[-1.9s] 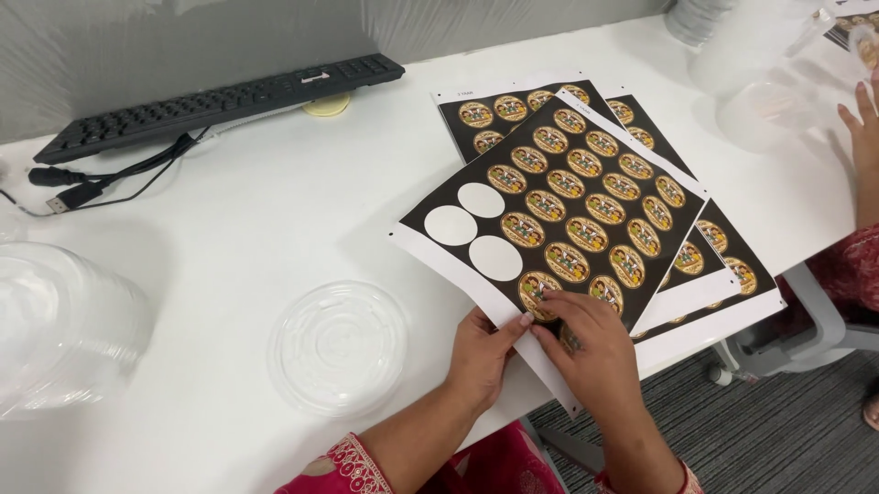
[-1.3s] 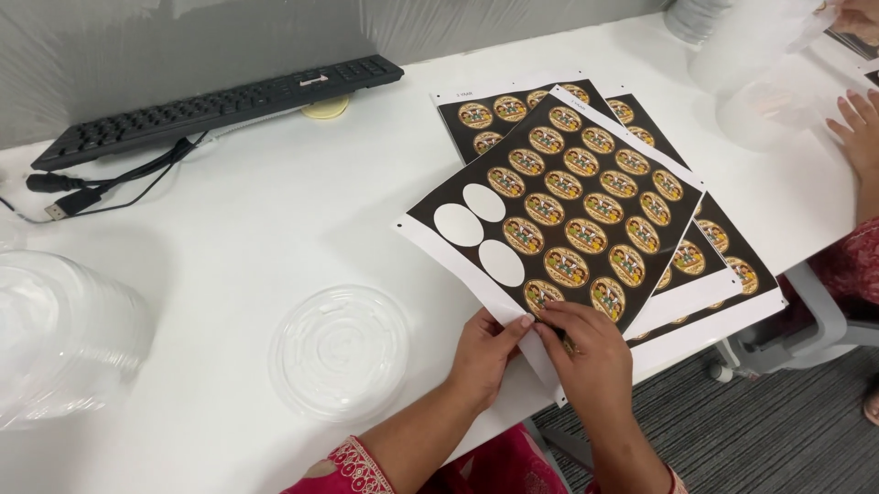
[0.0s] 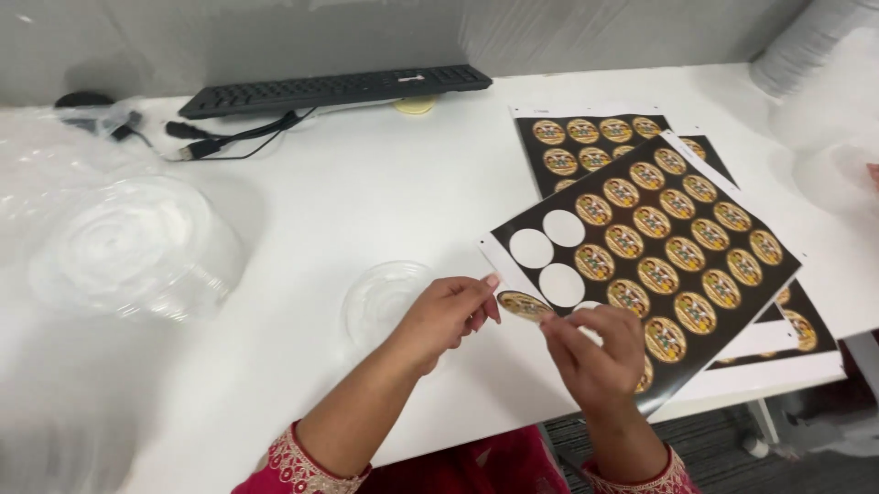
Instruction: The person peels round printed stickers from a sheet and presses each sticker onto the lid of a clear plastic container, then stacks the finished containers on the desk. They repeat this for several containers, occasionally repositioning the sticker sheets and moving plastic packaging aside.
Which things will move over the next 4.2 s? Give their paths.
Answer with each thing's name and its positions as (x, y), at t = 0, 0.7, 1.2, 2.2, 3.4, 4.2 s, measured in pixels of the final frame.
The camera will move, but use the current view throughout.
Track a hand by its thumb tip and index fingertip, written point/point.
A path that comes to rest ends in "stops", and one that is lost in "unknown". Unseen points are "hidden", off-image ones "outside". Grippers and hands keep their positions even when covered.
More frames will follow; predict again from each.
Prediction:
round printed sticker: (525, 306) (397, 272) (395, 298) stops
left hand: (495, 278)/(491, 320) (368, 269)/(364, 279) (369, 298)/(361, 306) (368, 304)/(357, 313) stops
right hand: (549, 314)/(559, 316) (431, 267)/(428, 270) (419, 287)/(418, 290) (414, 296)/(421, 296) stops

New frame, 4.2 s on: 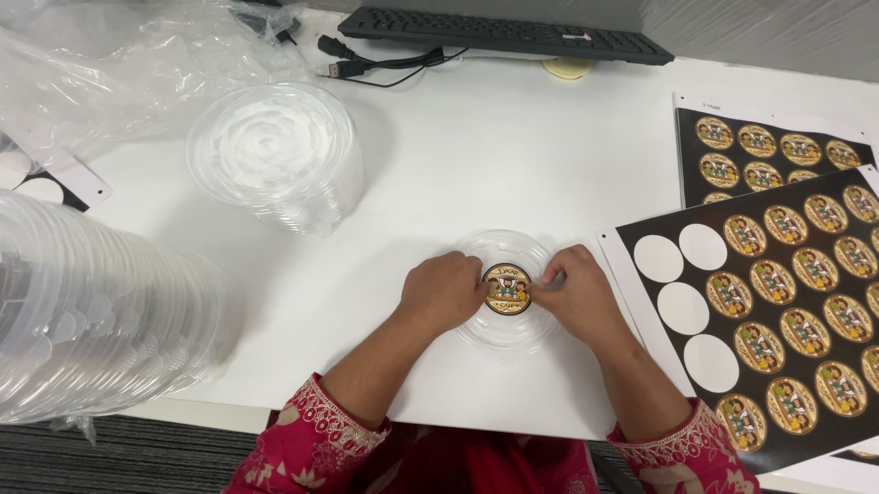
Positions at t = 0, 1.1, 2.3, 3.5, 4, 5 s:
round printed sticker: (507, 290) (505, 292) (512, 305) (511, 277) (523, 261) (536, 286)
clear plastic lid: (504, 291) (504, 291) (509, 304) (509, 276) (521, 257) (535, 280)
left hand: (490, 286)/(469, 290) (501, 279)/(469, 288) (507, 280)/(495, 242) (495, 260)/(485, 235) (505, 271)/(478, 229) (518, 289)/(508, 261)
right hand: (531, 290)/(548, 286) (502, 301)/(540, 265) (512, 282)/(544, 247) (521, 294)/(555, 223) (528, 277)/(586, 212) (548, 267)/(576, 231)

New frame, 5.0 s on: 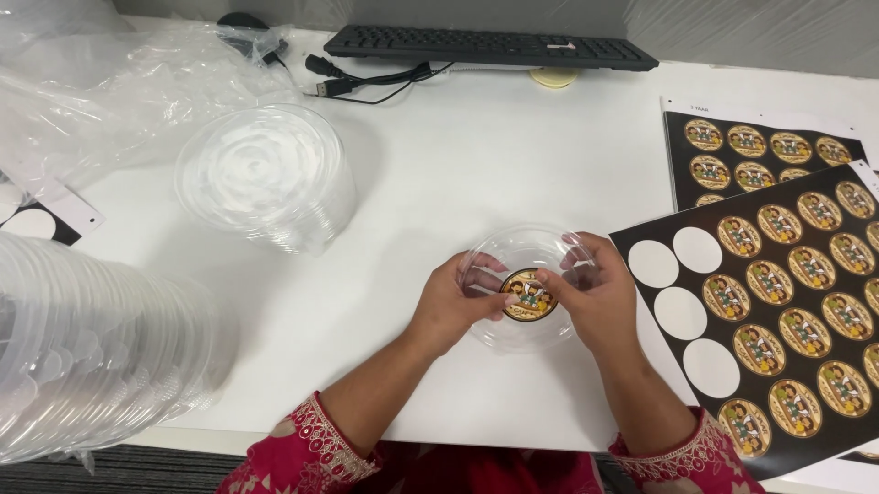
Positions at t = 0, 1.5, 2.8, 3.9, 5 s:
round printed sticker: (529, 294) (506, 285) stops
clear plastic lid: (527, 288) (505, 280) stops
left hand: (511, 298)/(501, 270) (482, 269)/(465, 247) (488, 285)/(448, 231) (500, 341)/(478, 240) (498, 332)/(475, 240)
right hand: (540, 275)/(566, 238) (533, 288)/(548, 235) (528, 283)/(554, 242) (498, 348)/(486, 303) (495, 353)/(515, 300)

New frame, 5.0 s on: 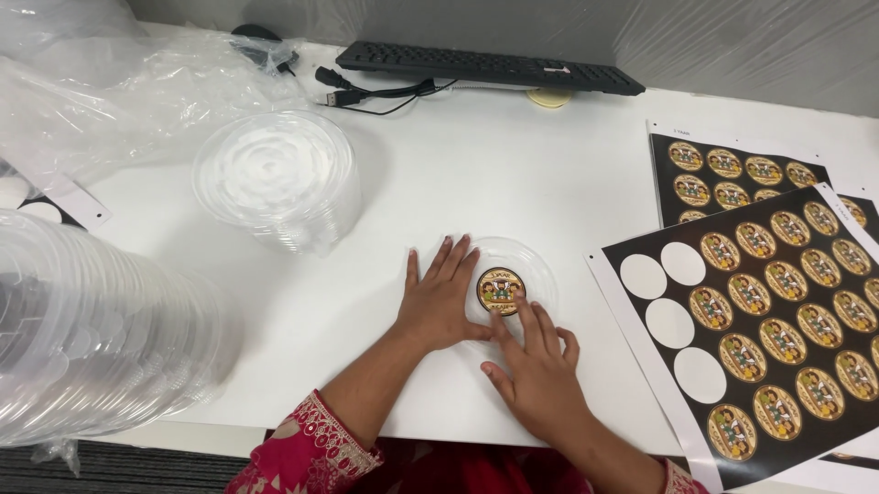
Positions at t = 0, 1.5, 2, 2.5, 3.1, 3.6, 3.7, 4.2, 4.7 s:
round printed sticker: (500, 291) (503, 298) (480, 323) outside outside outside outside stops
clear plastic lid: (499, 291) (502, 297) (484, 324) outside outside outside stops
stack of plain clear lids: (277, 180) (277, 180) (277, 180) (277, 180) (277, 180) (277, 180) (277, 180) (277, 180) (260, 189)
left hand: (493, 341)/(472, 252) (495, 354)/(476, 256) (483, 398)/(432, 276) outside outside outside outside outside (291, 463)/(252, 437)
right hand: (490, 361)/(510, 309) (513, 337)/(517, 289) (585, 321)/(587, 293) (557, 285)/(552, 265) (537, 299)/(539, 277) (526, 312)/(530, 290) (525, 316)/(529, 294) (502, 359)/(501, 308) (284, 300)/(236, 210)

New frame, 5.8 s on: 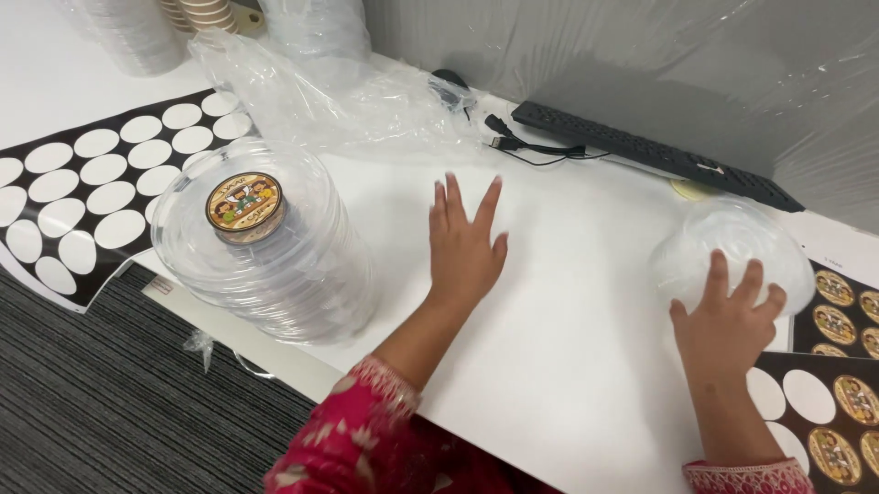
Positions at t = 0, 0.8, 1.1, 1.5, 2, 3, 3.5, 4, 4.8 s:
round printed sticker: (243, 202) (243, 202) (243, 202) (243, 202) (243, 202) (244, 189) (251, 225) (318, 268) (438, 303)
clear plastic lid: (244, 206) (244, 206) (244, 206) (244, 206) (244, 206) (243, 194) (239, 230) (309, 268) (438, 304)
stack of stickered clear lids: (255, 233) (255, 233) (255, 233) (255, 233) (255, 233) (255, 223) (241, 246) (306, 271) (436, 304)
clear plastic bag: (336, 110) (466, 168) (515, 216) (463, 218) (445, 198) stops
left hand: (504, 235)/(497, 179) (492, 220)/(494, 205) (491, 287)/(528, 251) (468, 342)/(506, 316) (89, 252)/(99, 232) (162, 221)/(183, 198) (162, 272)/(99, 201) (262, 325)/(192, 230) (403, 337)/(353, 253)
right hand: (673, 306)/(717, 254) (616, 310)/(627, 284) (554, 313)/(543, 278) (551, 345)/(549, 330) (355, 184)/(355, 172) (308, 176)/(330, 154) (306, 219)/(327, 176) (369, 265)/(385, 168) (507, 400)/(530, 232)

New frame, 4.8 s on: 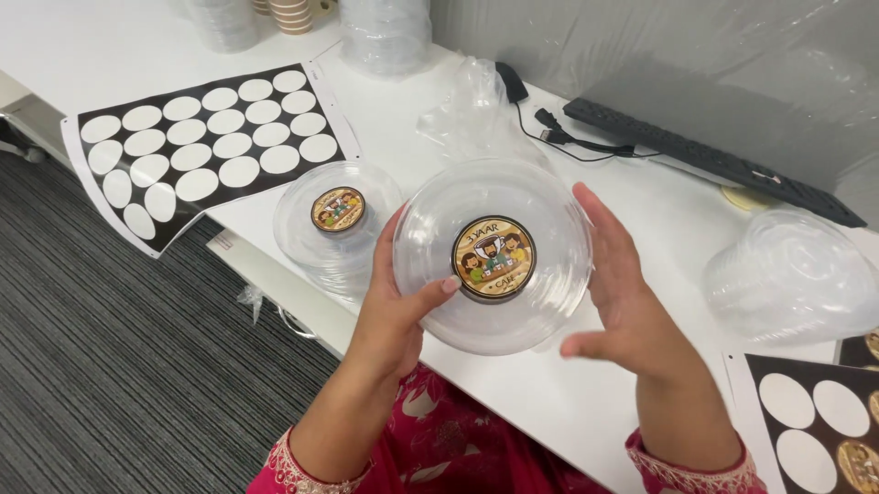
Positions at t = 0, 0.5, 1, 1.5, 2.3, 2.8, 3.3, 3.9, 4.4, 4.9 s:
round printed sticker: (493, 257) (561, 273) (587, 291) (632, 342) hidden hidden hidden hidden hidden hidden
clear plastic lid: (493, 257) (559, 276) (587, 295) (630, 347) hidden hidden hidden hidden hidden hidden
stack of stickered clear lids: (490, 258) (553, 281) (581, 303) (622, 356) (841, 363) (791, 311) (795, 259) (783, 267) (733, 232) (668, 210)
clear plastic bag: (481, 137) (481, 137) (481, 137) (481, 137) (481, 137) (552, 193) (580, 229) (621, 211) (745, 235) (831, 232)
left hand: (455, 287)/(411, 210) (517, 290)/(488, 235) (550, 303)/(518, 244) (581, 347)/(554, 280) (565, 311)/(570, 270) (578, 220)/(587, 197) (591, 266)/(606, 265) (644, 263)/(703, 171) (767, 251)/(829, 122) outside
right hand: (553, 349)/(588, 196) (572, 379)/(594, 285) (604, 356)/(614, 357) (643, 416)/(661, 417) (828, 419)/outside (776, 376)/(865, 338) (756, 316)/outside (803, 322)/(821, 266) (716, 274)/(807, 226) (663, 197)/(683, 152)

